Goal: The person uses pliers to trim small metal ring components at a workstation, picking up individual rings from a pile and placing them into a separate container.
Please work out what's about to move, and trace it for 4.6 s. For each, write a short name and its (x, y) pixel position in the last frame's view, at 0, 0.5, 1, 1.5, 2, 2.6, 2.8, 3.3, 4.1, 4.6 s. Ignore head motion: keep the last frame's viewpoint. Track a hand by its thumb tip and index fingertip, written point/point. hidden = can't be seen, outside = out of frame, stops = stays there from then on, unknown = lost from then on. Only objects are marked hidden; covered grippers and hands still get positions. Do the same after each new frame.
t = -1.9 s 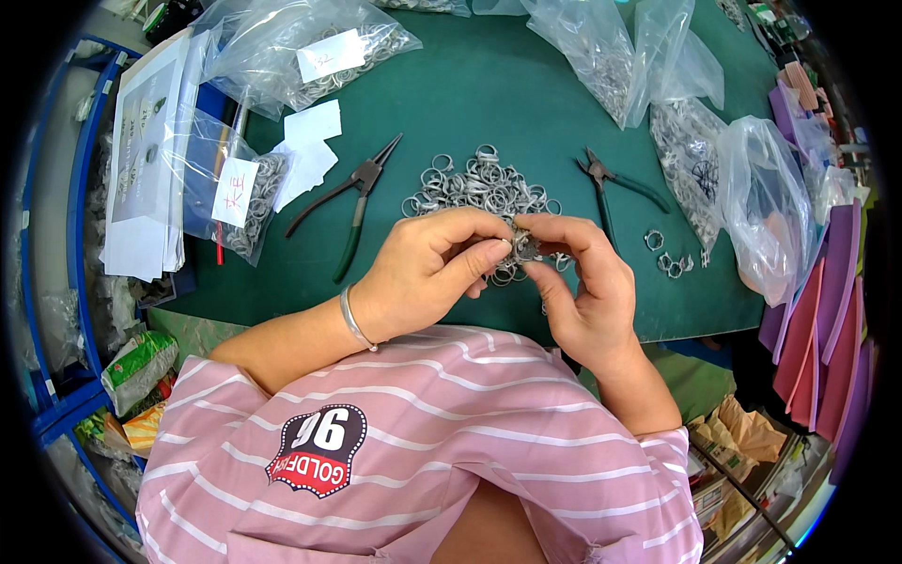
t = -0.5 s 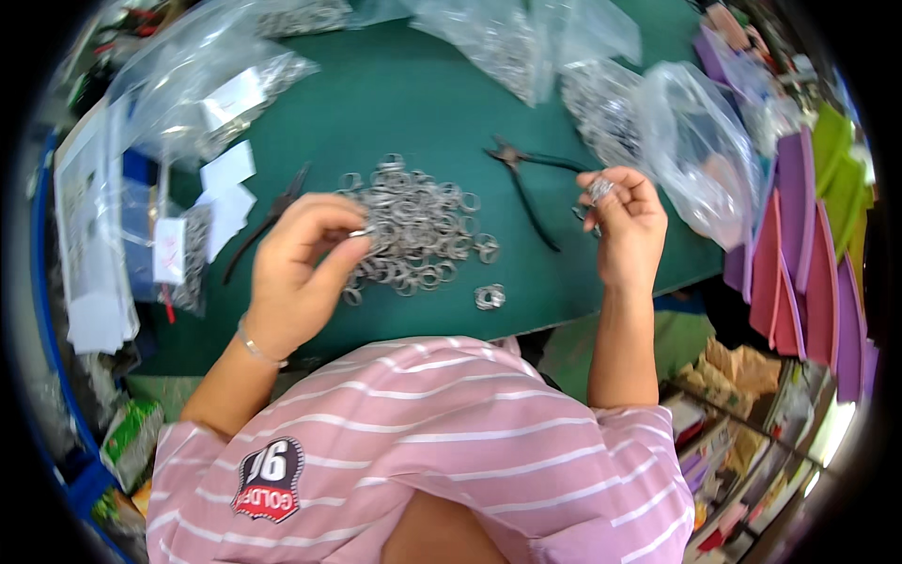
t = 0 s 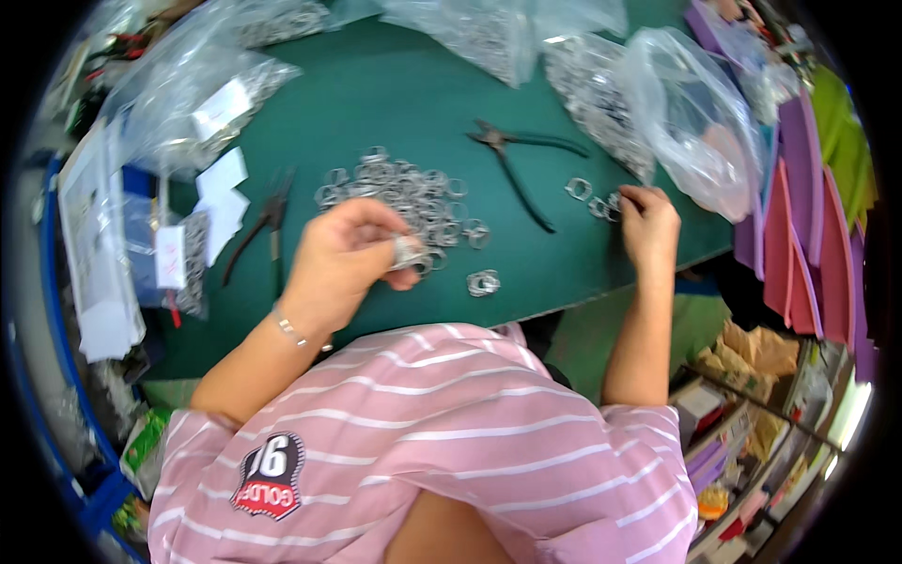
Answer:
green-handled cutting pliers: (510, 152) (510, 152) (515, 151) (532, 149) (483, 245) (477, 260) (477, 264) (484, 284) (482, 308) (480, 326)
ornate metal ring: (406, 252) (428, 244) (390, 220) (386, 220) (387, 227) (384, 237) (386, 243) (393, 267) (386, 305) (397, 336)
small metal ring: (617, 202) (596, 183) stops
left hand: (407, 243)/(400, 227) (429, 260)/(430, 222) (394, 237)/(397, 200) (395, 245)/(390, 195) (397, 251)/(390, 203) (396, 255)/(390, 211) (395, 263)/(394, 215) (413, 302)/(407, 239) (408, 332)/(386, 266) (393, 353)/(374, 304)
right hand: (629, 198)/(627, 188) (445, 264)/(451, 248) (540, 227)/(558, 136) (556, 229)/(516, 165) (488, 282)/(466, 219) (496, 289)/(459, 227) (501, 294)/(458, 235) (505, 309)/(450, 257) (516, 319)/(447, 287) (518, 334)/(443, 308)

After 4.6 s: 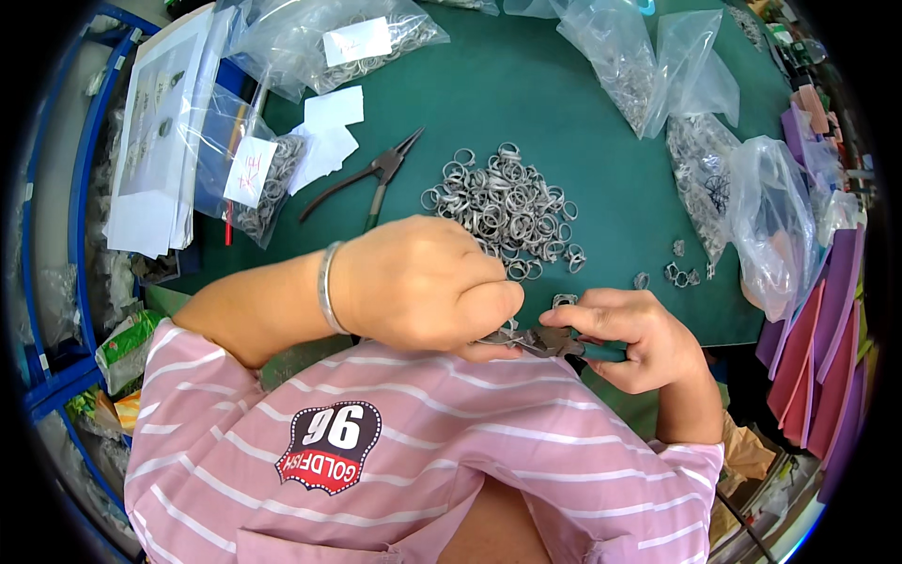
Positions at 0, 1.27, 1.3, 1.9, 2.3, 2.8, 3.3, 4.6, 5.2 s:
green-handled cutting pliers: (571, 344) (580, 217) (580, 216) (531, 226) (545, 221) (529, 212) (539, 212) (594, 161) (594, 161)
ornate metal ring: (505, 333) (457, 185) (455, 179) (470, 178) (454, 172) (456, 167) (470, 177) hidden hidden
square-faced metal ring: (565, 300) (565, 300) (565, 300) (565, 300) (565, 300) (565, 300) (565, 300) (565, 300) (652, 303)
left hand: (487, 347)/(500, 296) (442, 147)/(485, 180) (433, 144)/(479, 171) (455, 172)/(473, 172) (450, 176)/(461, 159) (468, 180)/(459, 150) (499, 205)/(461, 154) (517, 18)/(528, 20) (549, 229)/(562, 214)
right hand: (594, 360)/(549, 318) (600, 267)/(593, 189) (591, 268)/(590, 189) (558, 277)/(560, 191) (565, 282)/(568, 192) (552, 274)/(558, 191) (550, 273)/(555, 192) (635, 292)/(639, 284) (651, 296)/(651, 285)

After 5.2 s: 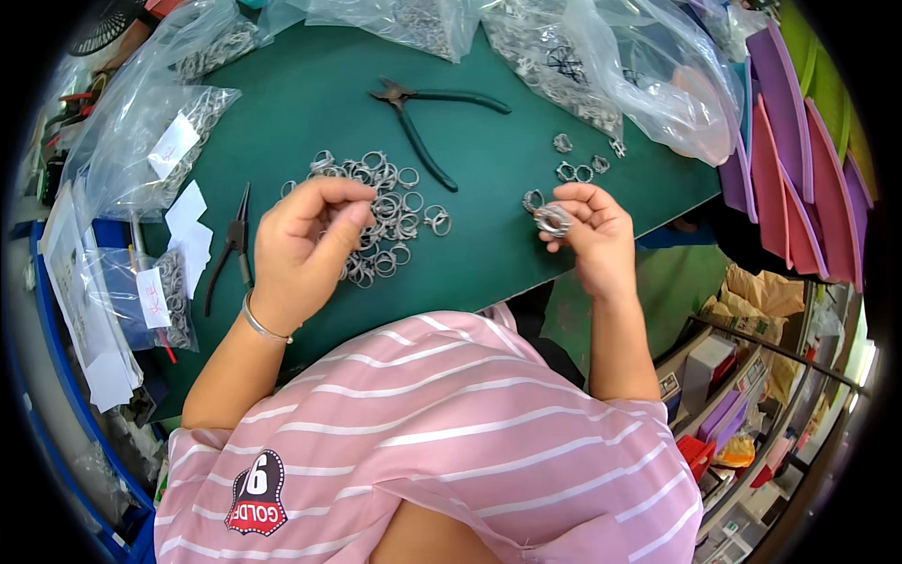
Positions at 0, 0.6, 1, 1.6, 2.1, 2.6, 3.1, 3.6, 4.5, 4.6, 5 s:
square-faced metal ring: (552, 220) (444, 238) (580, 200) (710, 252) (747, 271) hidden hidden hidden hidden hidden hidden
handful of metal rings: (581, 171) (581, 171) (581, 171) (581, 171) (581, 171) (569, 162) hidden hidden (521, 126) (478, 130) hidden
left hand: (369, 216)/(377, 193) (453, 256)/(457, 217) (440, 251)/(441, 222) (443, 240)/(445, 230) (457, 243)/(459, 232) (545, 186)/(549, 124) (593, 187)/(599, 172) (587, 189)/(590, 171) (510, 90)/(519, 102) (466, 84)/(473, 97) (266, 239)/(237, 237)
right hand: (552, 212)/(545, 201) (468, 237)/(477, 219) (573, 207)/(577, 187) (550, 200)/(562, 197) (756, 268)/(748, 262) (779, 259)/(777, 260) (783, 258)/(780, 254) (790, 290)/(786, 300) (580, 184)/(591, 149) (524, 171)/(537, 114) (460, 165)/(438, 79)

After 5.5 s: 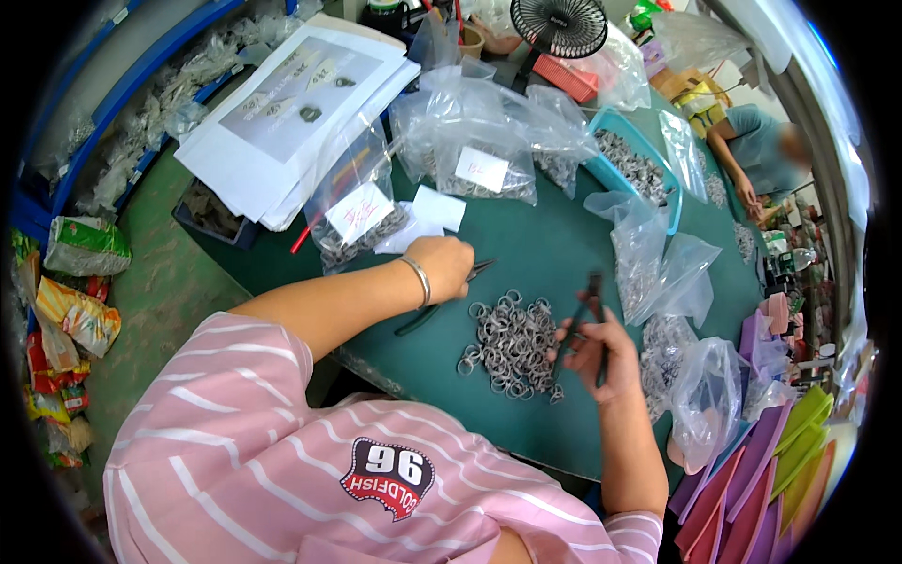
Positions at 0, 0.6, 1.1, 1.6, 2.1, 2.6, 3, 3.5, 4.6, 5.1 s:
green-handled cutting pliers: (589, 317) (506, 274) (510, 279) hidden hidden hidden hidden hidden hidden hidden
long-nose pliers with red and green handles: (454, 286) (485, 257) (493, 268) hidden hidden hidden hidden hidden hidden hidden
small labelled plastic bag of rings: (357, 210) (357, 210) (357, 210) (357, 210) (357, 210) (357, 210) (357, 210) (362, 216) outside outside
handful of metal rings: hidden hidden hidden (496, 279) (499, 288) (493, 281) (444, 288) (316, 318) (614, 477) outside
left hand: (463, 289)/(449, 268) (487, 223)/(488, 240) (500, 235)/(504, 256) (511, 250)/(517, 261) (512, 259)/(520, 270) (485, 232)/(524, 243) (475, 245)/(489, 256) (335, 282)/(344, 287) (637, 436)/(645, 459) (602, 563)/outside
right hand: (587, 331)/(580, 300) (481, 304)/(484, 271) (491, 324)/(527, 255) (578, 59)/(556, 6) (491, 34)/(482, 23) unknown

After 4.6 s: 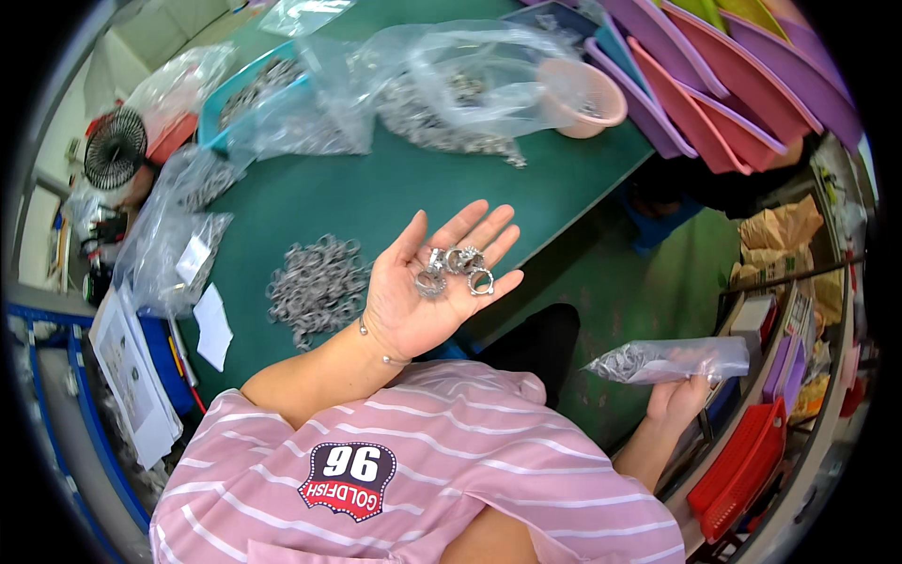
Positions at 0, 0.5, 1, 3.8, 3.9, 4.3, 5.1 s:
small labelled plastic bag of rings: (668, 361) (657, 454) (660, 413) hidden (814, 471) hidden hidden
handful of metal rings: (455, 269) (641, 324) (594, 273) (796, 283) (793, 290) (793, 371) (763, 461)
left hand: (426, 212)/(485, 203) (663, 294)/(667, 307) (620, 247)/(625, 258) (801, 274)/(802, 279) (800, 282)/(800, 288) (801, 368)/(797, 380) (776, 443)/(774, 461)
right hand: (709, 355)/(702, 348) (680, 467)/(681, 458) (674, 379)/(661, 375) unknown

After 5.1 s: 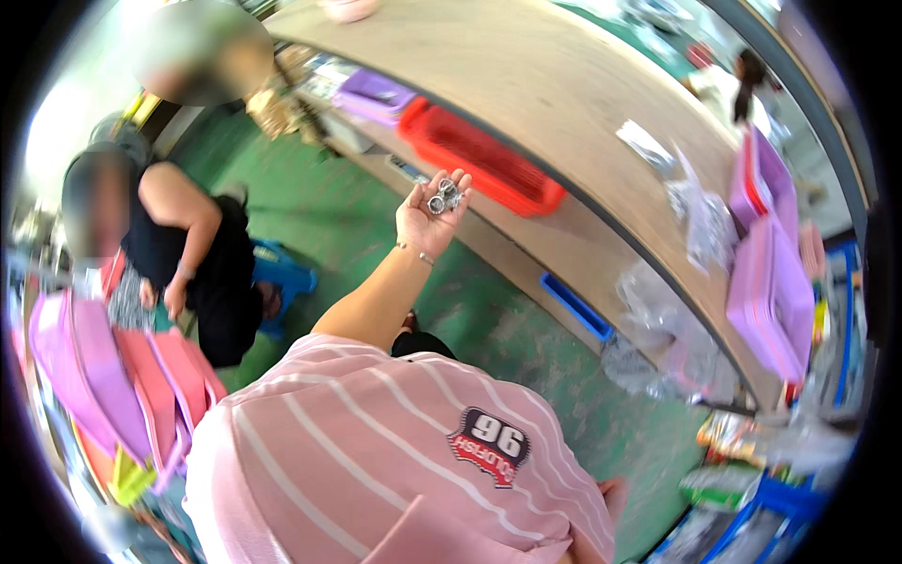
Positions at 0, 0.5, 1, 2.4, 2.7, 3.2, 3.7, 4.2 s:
small labelled plastic bag of rings: hidden hidden (588, 437) (618, 501) (601, 537) (551, 562) outside outside
handful of metal rings: (444, 197) (272, 257) (259, 266) (532, 300) (593, 300) (651, 370) (686, 443) (691, 491)
left hand: (419, 186)/(444, 171) (250, 270)/(259, 247) (245, 263)/(251, 254) (547, 293)/(551, 294) (606, 303)/(610, 306) (658, 378)/(657, 383) (688, 450)/(685, 455) (690, 499)/(687, 501)
right hand: (624, 483)/(601, 492) (635, 420)/(617, 435) (607, 433)/(589, 450) (644, 532)/(643, 524) outside outside outside outside

